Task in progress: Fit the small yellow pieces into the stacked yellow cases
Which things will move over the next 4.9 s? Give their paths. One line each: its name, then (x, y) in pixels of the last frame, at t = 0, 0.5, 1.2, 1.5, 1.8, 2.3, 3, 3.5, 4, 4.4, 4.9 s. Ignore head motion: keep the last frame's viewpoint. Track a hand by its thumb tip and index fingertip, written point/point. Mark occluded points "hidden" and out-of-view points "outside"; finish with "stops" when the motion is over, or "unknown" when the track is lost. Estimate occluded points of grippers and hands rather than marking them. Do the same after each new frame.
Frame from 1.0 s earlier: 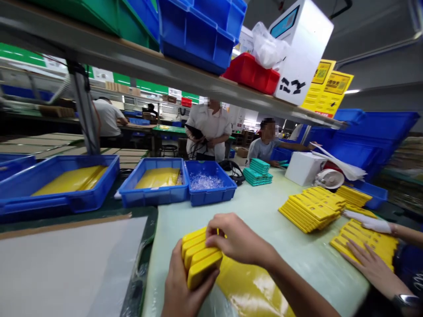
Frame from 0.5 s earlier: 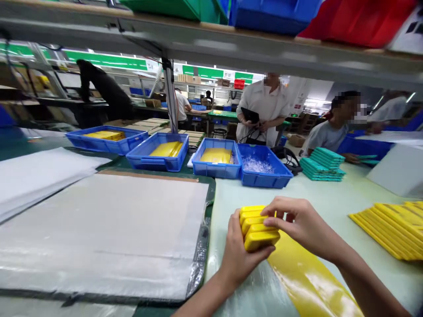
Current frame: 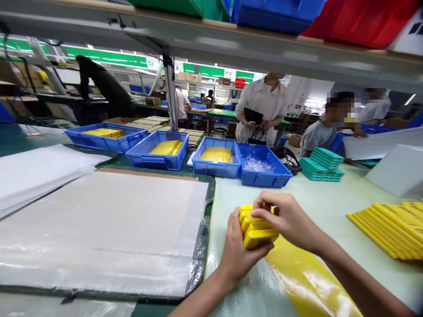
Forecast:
right hand: (253, 209)/(259, 217) (275, 199)/(281, 206) (256, 206)/(259, 213) (265, 205)/(267, 210) (242, 212)/(243, 218) (248, 207)/(249, 213) (260, 210)/(258, 213) (258, 191)/(259, 196) (267, 192)/(268, 197) (245, 204)/(247, 208) (253, 197)/(253, 200)

